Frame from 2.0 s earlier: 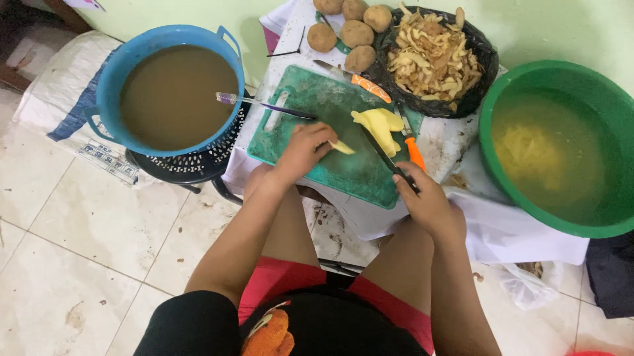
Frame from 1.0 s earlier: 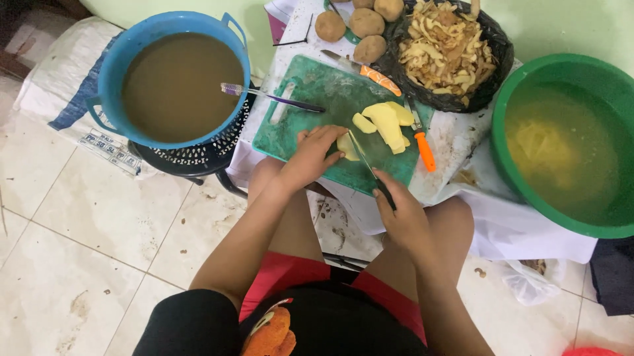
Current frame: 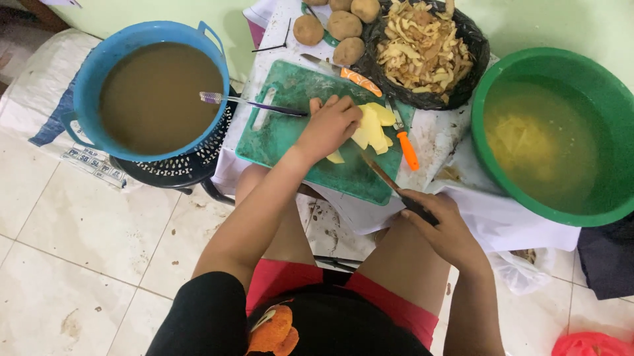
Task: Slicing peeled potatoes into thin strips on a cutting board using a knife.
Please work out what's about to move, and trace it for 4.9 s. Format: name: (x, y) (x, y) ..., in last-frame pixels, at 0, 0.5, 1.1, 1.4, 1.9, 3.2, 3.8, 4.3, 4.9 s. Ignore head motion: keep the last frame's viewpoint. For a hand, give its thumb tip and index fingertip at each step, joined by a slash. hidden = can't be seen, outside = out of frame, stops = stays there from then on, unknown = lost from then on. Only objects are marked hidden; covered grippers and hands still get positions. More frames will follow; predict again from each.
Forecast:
black-handled knife: (395, 187) (366, 169) (356, 173) (350, 169) stops
left hand: (358, 123)/(352, 127) (335, 152)/(333, 136) (336, 159)/(330, 144) stops
right hand: (400, 208)/(394, 188) (378, 188)/(374, 167) (366, 191)/(363, 167) (357, 188)/(353, 163) (355, 190)/(352, 165) (359, 191)/(354, 166) stops

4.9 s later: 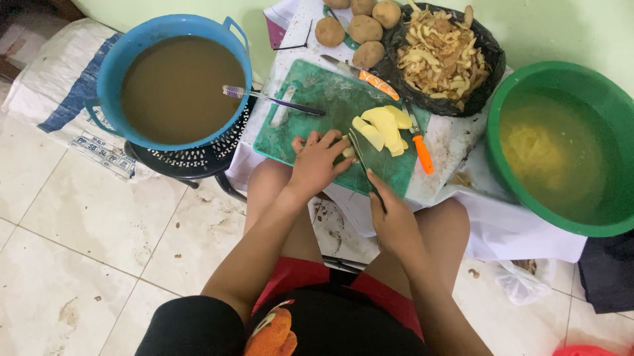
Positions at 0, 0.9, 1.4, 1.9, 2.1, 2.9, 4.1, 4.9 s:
black-handled knife: (366, 169) (359, 165) (369, 173) (362, 168) (362, 169) (362, 172) (373, 182) (364, 169)
right hand: (373, 195)/(369, 171) (365, 182)/(362, 163) (378, 198)/(375, 177) (365, 183)/(362, 164) (370, 193)/(366, 171) (370, 193)/(364, 173) (383, 204)/(378, 181) (372, 188)/(367, 168)

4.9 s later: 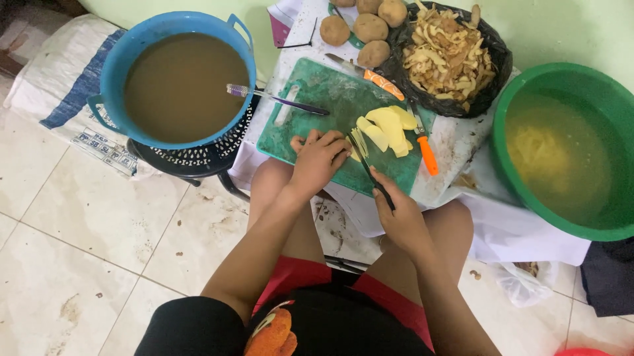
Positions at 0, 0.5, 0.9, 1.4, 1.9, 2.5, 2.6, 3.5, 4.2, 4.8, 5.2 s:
left hand: (349, 152)/(350, 147) (350, 146)/(350, 146) (352, 148)/(351, 145) (351, 151)/(350, 147) (351, 151)/(351, 147) (350, 147)/(350, 144) (347, 142)/(349, 137) (351, 146)/(348, 150) (345, 136)/(345, 147) (348, 151)/(348, 153) (347, 152)/(347, 152)
right hand: (376, 189)/(372, 169) (380, 199)/(374, 179) (382, 190)/(377, 168) (368, 189)/(366, 169) (376, 199)/(370, 176) (375, 195)/(369, 173) (373, 193)/(367, 171) (375, 196)/(369, 173) (377, 205)/(370, 180) (374, 196)/(369, 174) (372, 204)/(368, 180)

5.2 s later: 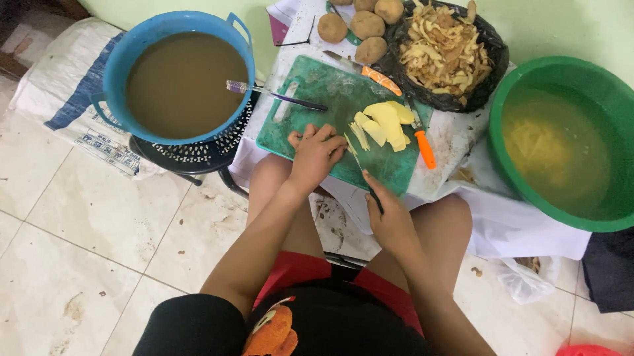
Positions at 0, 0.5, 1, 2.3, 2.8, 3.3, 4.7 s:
black-handled knife: (363, 172) (364, 170) (361, 174) (374, 174) (371, 176) (379, 191) (411, 165)
peeled potato slice: (351, 147) (350, 146) (348, 147) (357, 143) (357, 144) (358, 143) (368, 127)
left hand: (344, 146)/(344, 147) (344, 144)/(343, 145) (342, 136)/(339, 144) (349, 132)/(343, 140) (356, 151)/(354, 157) (354, 143)/(357, 140) (353, 123)/(359, 118)
right hand: (369, 196)/(365, 173) (371, 192)/(365, 169) (368, 196)/(362, 173) (380, 197)/(375, 173) (375, 194)/(373, 177) (387, 215)/(380, 197) (428, 166)/(413, 158)

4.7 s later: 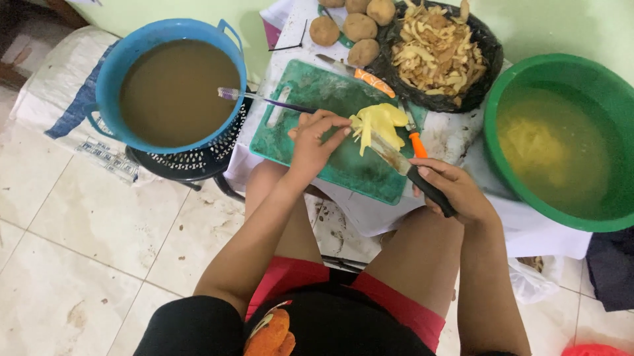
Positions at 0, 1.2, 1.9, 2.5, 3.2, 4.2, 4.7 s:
black-handled knife: (406, 168) (535, 158) (412, 154) (401, 157) (382, 177) (368, 162) (371, 171)
peeled potato slice: (365, 132) (365, 132) (371, 134) (363, 146) (352, 148) stops
left hand: (345, 128)/(352, 122) (360, 144)/(362, 142) (365, 135)/(370, 120) (356, 148)/(355, 148) (343, 145)/(346, 146) (352, 150)/(350, 151) (351, 150)/(352, 151)
right hand: (423, 169)/(409, 161) (537, 178)/(546, 163) (420, 174)/(421, 163) (414, 176)/(413, 166) (388, 202)/(386, 188) (375, 181)/(370, 160) (380, 199)/(374, 172)

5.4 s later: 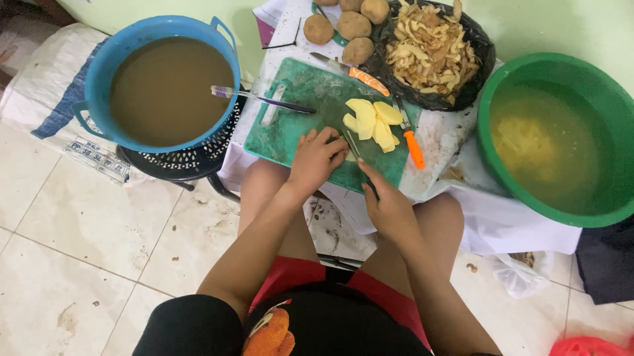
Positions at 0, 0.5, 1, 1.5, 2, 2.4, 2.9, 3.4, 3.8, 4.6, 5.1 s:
black-handled knife: (361, 164) (362, 171) (360, 168) (366, 177) (362, 171) (359, 169) (361, 167) (355, 165) (363, 176) stops
right hand: (365, 186)/(359, 163) (370, 197)/(364, 171) (369, 193)/(362, 168) (373, 202)/(367, 179) (369, 190)/(362, 166) (364, 187)/(357, 163) (368, 186)/(361, 163) (360, 181)/(353, 159) (371, 198)/(363, 174) (369, 199)/(361, 175) (365, 194)/(357, 170)

